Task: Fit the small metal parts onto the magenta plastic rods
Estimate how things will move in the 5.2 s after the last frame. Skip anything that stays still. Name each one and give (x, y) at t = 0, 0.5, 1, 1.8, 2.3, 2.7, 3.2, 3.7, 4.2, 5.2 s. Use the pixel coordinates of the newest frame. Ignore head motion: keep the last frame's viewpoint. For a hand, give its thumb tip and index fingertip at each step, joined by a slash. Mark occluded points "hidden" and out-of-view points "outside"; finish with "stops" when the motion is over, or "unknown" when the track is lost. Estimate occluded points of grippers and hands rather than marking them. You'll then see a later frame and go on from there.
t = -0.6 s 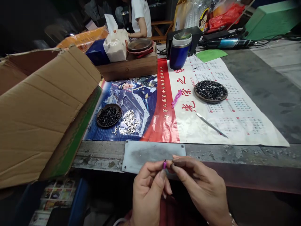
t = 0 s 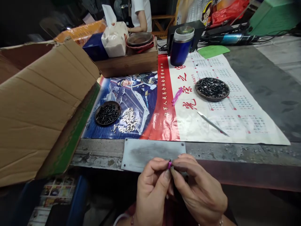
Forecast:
magenta plastic rod with metal tip: (170, 165) (170, 169) hidden hidden (173, 182) (173, 187) (167, 188) (169, 189) (170, 190) (172, 194)
left hand: (170, 170)/(169, 167) (170, 174)/(171, 175) (172, 181)/(177, 185) (171, 188)/(178, 194) (169, 191)/(175, 194) (168, 196)/(174, 199) (163, 194)/(167, 196) (162, 196)/(167, 201) (162, 196)/(167, 205) (165, 201)/(171, 209)
right hand: (174, 165)/(171, 166) (173, 168)/(172, 169) (180, 174)/(172, 180) (175, 184)/(177, 203) (174, 186)/(175, 204) (174, 189)/(175, 207) (166, 193)/(166, 193) (169, 191)/(168, 197) (170, 190)/(166, 204) (166, 195)/(170, 212)

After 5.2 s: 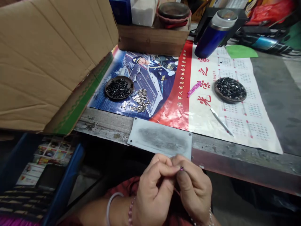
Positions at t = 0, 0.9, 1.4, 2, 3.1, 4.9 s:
magenta plastic rod with metal tip: (182, 168) (178, 166) (175, 163) (172, 165) (178, 163) hidden
left hand: (173, 173)/(179, 180) (171, 170)/(177, 174) (169, 171)/(174, 173) (165, 169)/(171, 169) (172, 167)/(175, 169) unknown
right hand: (177, 168)/(176, 182) (175, 168)/(170, 180) (182, 162)/(172, 181) (182, 164)/(172, 183) (183, 170)/(176, 172) unknown

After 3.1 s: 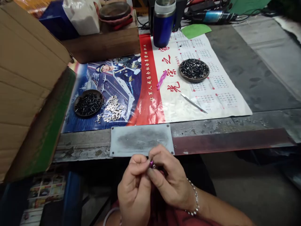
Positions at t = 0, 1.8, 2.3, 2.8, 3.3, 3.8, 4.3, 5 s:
magenta plastic rod with metal tip: (152, 164) hidden hidden (174, 155) (171, 152) (170, 151) (182, 164) (181, 163)

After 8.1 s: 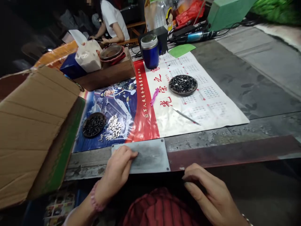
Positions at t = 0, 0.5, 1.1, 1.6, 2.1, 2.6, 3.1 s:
magenta plastic rod with metal tip: (152, 176) (153, 172) hidden hidden (151, 193) (151, 202) (151, 201)
left hand: (133, 155)/(141, 155) (153, 175)/(152, 171) (148, 195)/(153, 190) (152, 202)/(157, 201) (147, 200)/(151, 200) (146, 208)/(150, 200) (146, 208)/(152, 203)
right hand: (185, 181)/(184, 188) (158, 175)/(155, 176) (149, 183)/(155, 201) (152, 186)/(160, 206) (155, 198)/(151, 203) (156, 192)/(156, 200) (155, 193)/(157, 204)

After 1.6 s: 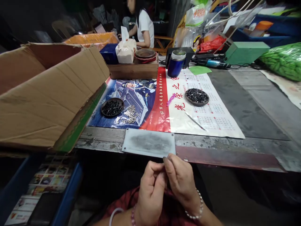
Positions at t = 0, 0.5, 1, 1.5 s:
magenta plastic rod with metal tip: hidden (164, 165) (163, 170) (162, 172)
left hand: (164, 172)/(167, 173) (158, 171)/(164, 169) (158, 175)/(163, 169) (156, 177)/(163, 173)
right hand: (167, 159)/(170, 175) (168, 168)/(164, 171) (170, 163)/(168, 170) (167, 166)/(167, 174)

